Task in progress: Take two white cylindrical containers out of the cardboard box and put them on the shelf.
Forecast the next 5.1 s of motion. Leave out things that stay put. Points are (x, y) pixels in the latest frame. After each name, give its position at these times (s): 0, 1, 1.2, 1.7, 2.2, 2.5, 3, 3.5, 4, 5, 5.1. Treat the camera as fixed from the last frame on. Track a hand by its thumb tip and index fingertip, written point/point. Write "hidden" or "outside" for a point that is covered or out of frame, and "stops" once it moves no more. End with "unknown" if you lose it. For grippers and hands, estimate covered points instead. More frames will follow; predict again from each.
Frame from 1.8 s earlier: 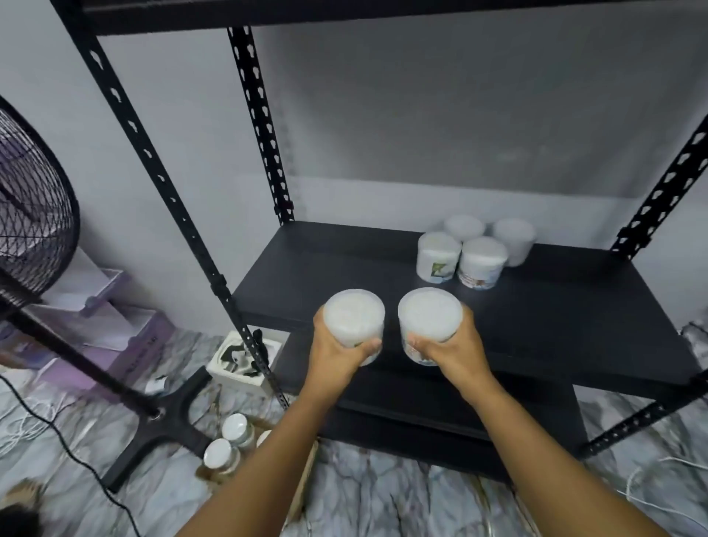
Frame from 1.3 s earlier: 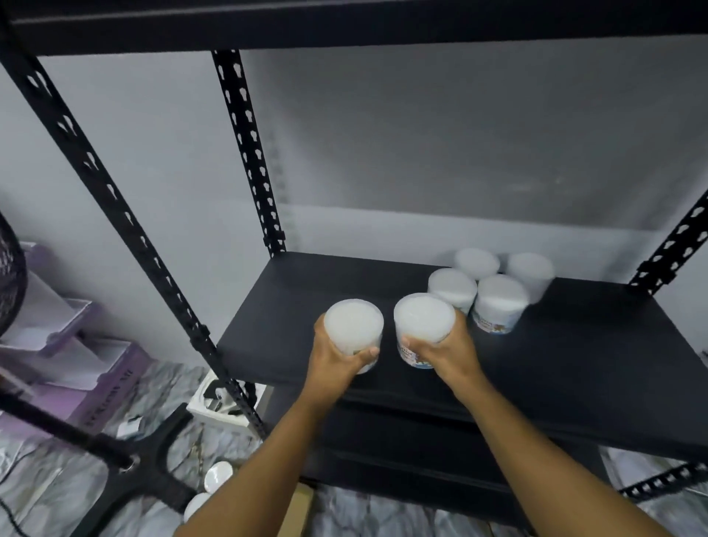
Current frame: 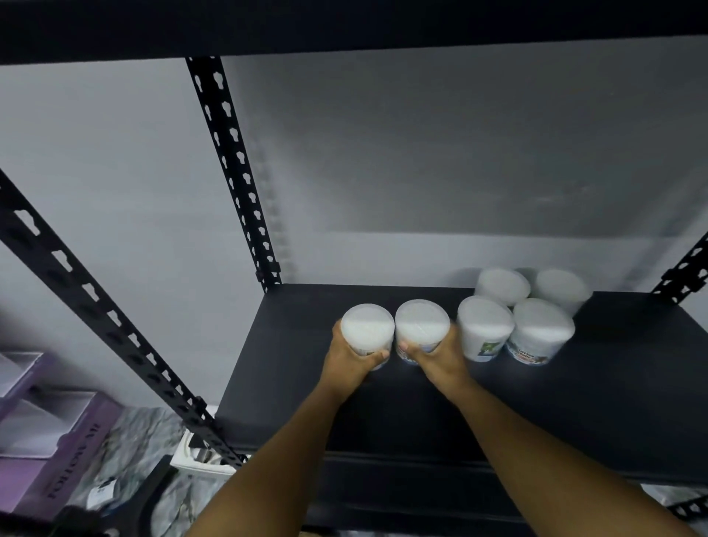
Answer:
white cylindrical container with green label: (367, 332) (363, 306) (362, 302) (363, 307) (362, 309) (362, 309) (362, 309) (362, 309) hidden hidden hidden
white cylindrical container with blue label: (421, 328) (414, 305) (414, 303) (412, 306) (410, 306) (410, 306) (410, 306) (410, 306) hidden hidden hidden
left hand: (389, 356)/(354, 318) (379, 329)/(345, 299) (380, 326)/(346, 297) (378, 339)/(343, 316) (374, 395)/(342, 358) (386, 483)/(344, 434) outside outside outside outside outside
right hand: (399, 347)/(425, 317) (415, 328)/(432, 304) (414, 328)/(430, 307) (411, 339)/(426, 321) (420, 391)/(434, 356) (441, 474)/(451, 420) outside outside outside outside outside

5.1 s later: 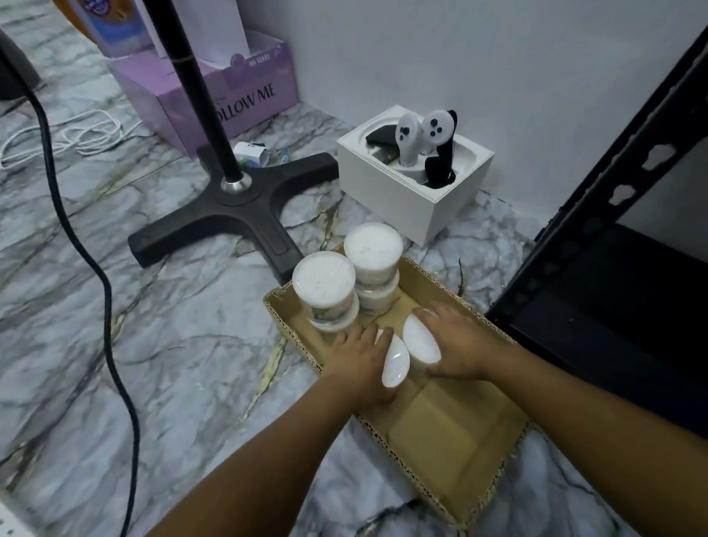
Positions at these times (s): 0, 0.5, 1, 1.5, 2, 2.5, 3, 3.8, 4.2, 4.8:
white cylindrical container with green label: (392, 360) (386, 287) (329, 245) (326, 242) (319, 252) (319, 249) (319, 248) (265, 140) hidden hidden
white cylindrical container with blue label: (423, 338) (439, 262) (369, 207) (370, 213) (380, 217) (379, 214) (384, 217) (479, 174) hidden hidden
left hand: (397, 384)/(391, 320) (409, 316)/(376, 233) (348, 266)/(311, 202) (356, 261)/(308, 197) (342, 284)/(301, 226) (347, 279)/(303, 224) (350, 276)/(302, 221) (350, 209)/(218, 76) unknown
right hand: (414, 368)/(412, 306) (433, 291)/(438, 216) (366, 233)/(373, 182) (358, 236)/(371, 184) (357, 244)/(396, 198) (353, 237)/(391, 193) (356, 239)/(399, 193) (408, 216)/(509, 126) unknown

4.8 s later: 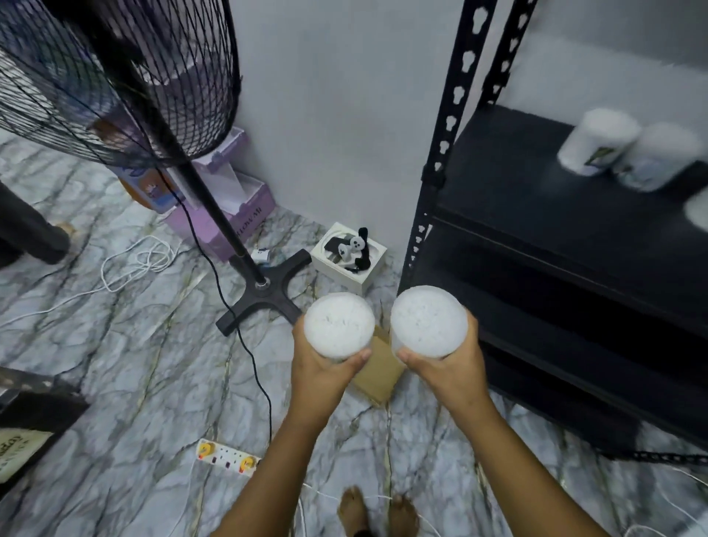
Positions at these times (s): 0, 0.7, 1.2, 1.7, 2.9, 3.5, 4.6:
white cylindrical container with green label: (338, 327) (506, 255) (640, 205) (615, 180) (596, 152) (578, 141) (575, 134)
white cylindrical container with blue label: (428, 323) (656, 293) outside (697, 201) (655, 170) (640, 155) (636, 148)
left hand: (374, 353)/(322, 310) (534, 291)/(482, 227) (660, 237)/(603, 182) (634, 208)/(586, 163) (606, 181)/(577, 139) (586, 171)/(559, 131) (587, 163)/(547, 133)
right hand: (395, 356)/(445, 304) (585, 308)/(677, 274) (695, 243)/outside (643, 217)/(702, 191) (620, 193)/(664, 170) (605, 179)/(648, 153) (607, 176)/(643, 155)

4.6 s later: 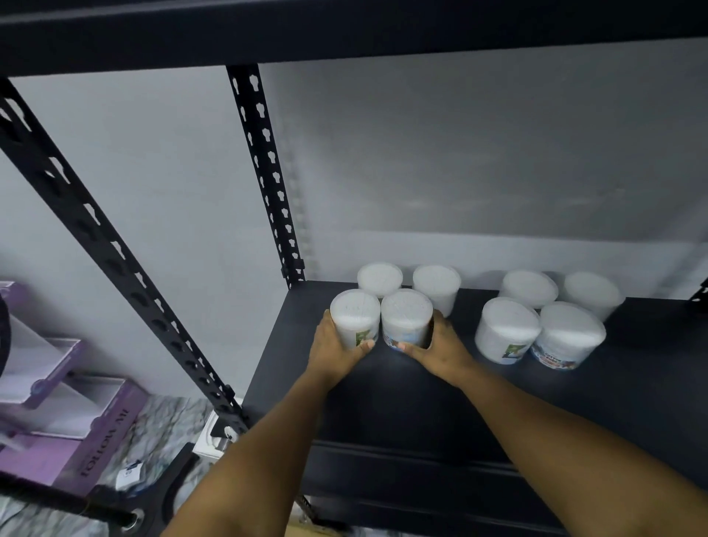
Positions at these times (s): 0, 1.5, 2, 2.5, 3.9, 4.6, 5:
left hand: (376, 341)/(341, 312) outside outside outside outside outside outside
right hand: (397, 345)/(422, 311) outside/(430, 533) outside outside outside/(227, 523) outside/(251, 507) outside/(246, 514)

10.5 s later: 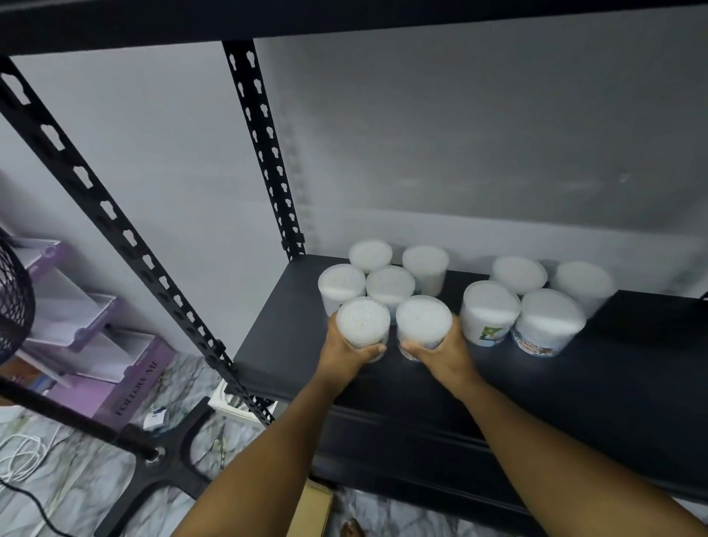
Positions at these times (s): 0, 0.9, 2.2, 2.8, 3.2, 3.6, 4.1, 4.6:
left hand: (382, 350)/(350, 312) (363, 397)/(336, 373) outside outside outside/(197, 533) (230, 526)/(217, 512) (242, 527)/(226, 506) (245, 520)/(229, 499)
right hand: (401, 348)/(432, 310) (426, 392)/(444, 364) outside outside (229, 531)/(238, 499) (241, 513)/(247, 486) (246, 506)/(244, 476) (243, 505)/(239, 475)

